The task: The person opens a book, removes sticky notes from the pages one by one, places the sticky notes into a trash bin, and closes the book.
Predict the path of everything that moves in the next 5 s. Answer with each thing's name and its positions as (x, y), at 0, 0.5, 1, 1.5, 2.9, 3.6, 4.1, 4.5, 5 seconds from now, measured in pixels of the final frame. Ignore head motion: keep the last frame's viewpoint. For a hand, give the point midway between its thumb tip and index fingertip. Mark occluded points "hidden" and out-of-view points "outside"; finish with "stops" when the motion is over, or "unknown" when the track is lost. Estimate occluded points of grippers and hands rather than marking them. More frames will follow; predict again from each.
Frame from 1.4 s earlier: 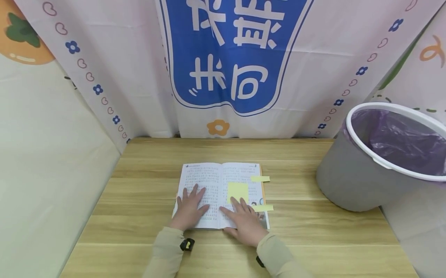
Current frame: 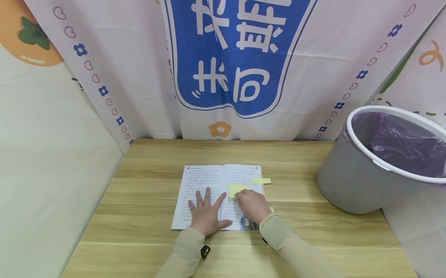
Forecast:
square yellow sticky note: (238, 192) (239, 189) (240, 187) (246, 180) (395, 132) (399, 137) hidden hidden hidden
right hand: (231, 197) (233, 194) (237, 188) (245, 180) (397, 138) (407, 138) (404, 143) (391, 142) (334, 166)

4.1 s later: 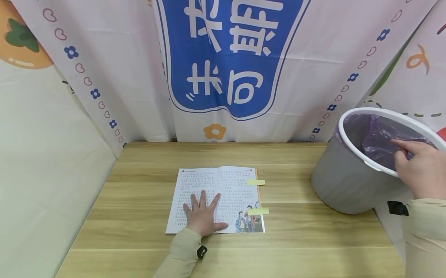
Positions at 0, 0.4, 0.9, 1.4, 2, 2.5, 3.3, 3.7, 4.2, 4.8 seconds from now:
narrow yellow sticky strip: (259, 212) (259, 212) (259, 212) (259, 212) (257, 212) (256, 213) (255, 212) (255, 212) (256, 210) (268, 196)
right hand: (394, 144) (381, 143) (327, 167) (275, 199) (256, 212) (255, 214) (256, 213) (256, 213) (256, 210) (270, 201)

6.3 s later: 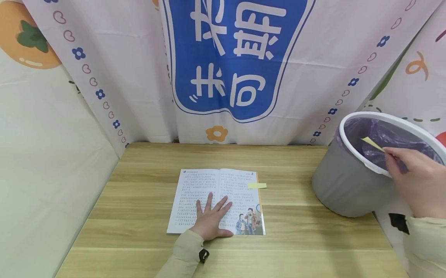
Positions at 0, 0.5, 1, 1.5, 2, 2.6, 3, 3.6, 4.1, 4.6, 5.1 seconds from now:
narrow yellow sticky strip: (373, 144) (383, 141) (382, 140) hidden hidden hidden hidden hidden hidden hidden hidden
right hand: (380, 149) (392, 145) (389, 145) (389, 143) (373, 142) (309, 169) (285, 181) (266, 187) (256, 184) stops

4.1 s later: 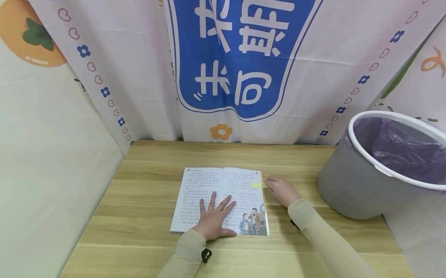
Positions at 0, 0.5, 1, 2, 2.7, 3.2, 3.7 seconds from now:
narrow yellow sticky strip: (261, 185) (259, 185) (259, 185) (259, 183) (262, 175) (284, 151) (354, 130)
right hand: (260, 184) (257, 185) (258, 185) (257, 182) (261, 176) (286, 156) (361, 138)

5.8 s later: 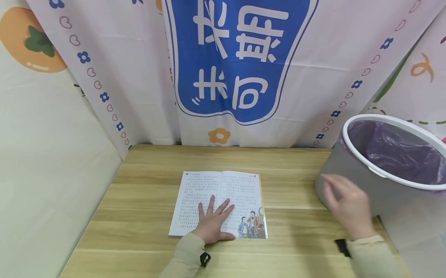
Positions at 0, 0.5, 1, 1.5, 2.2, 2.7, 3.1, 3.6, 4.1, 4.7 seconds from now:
paperback book with illustrated cover: (220, 205) (220, 205) (220, 205) (220, 204) (221, 203) (209, 204) (200, 200) stops
right hand: (317, 180) (263, 205) (261, 200) (259, 199) (248, 196) (221, 186) (196, 208) (196, 219) (198, 218) (217, 210)

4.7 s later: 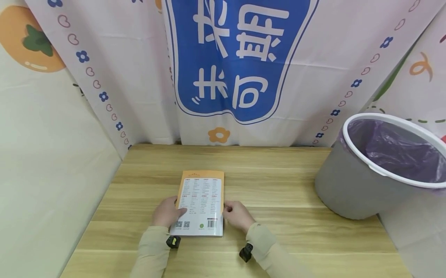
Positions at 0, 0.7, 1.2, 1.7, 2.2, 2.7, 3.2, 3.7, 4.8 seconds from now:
paperback book with illustrated cover: (200, 203) (200, 203) (200, 202) (204, 202) (226, 191) (287, 185) (298, 193) (270, 194) (241, 207)
left hand: (177, 204) (177, 206) (176, 206) (181, 205) (200, 199) (190, 191) (193, 193) (194, 197) (192, 197)
right hand: (217, 209) (215, 207) (214, 206) (213, 201) (233, 183) (290, 176) (298, 183) (263, 189) (215, 215)

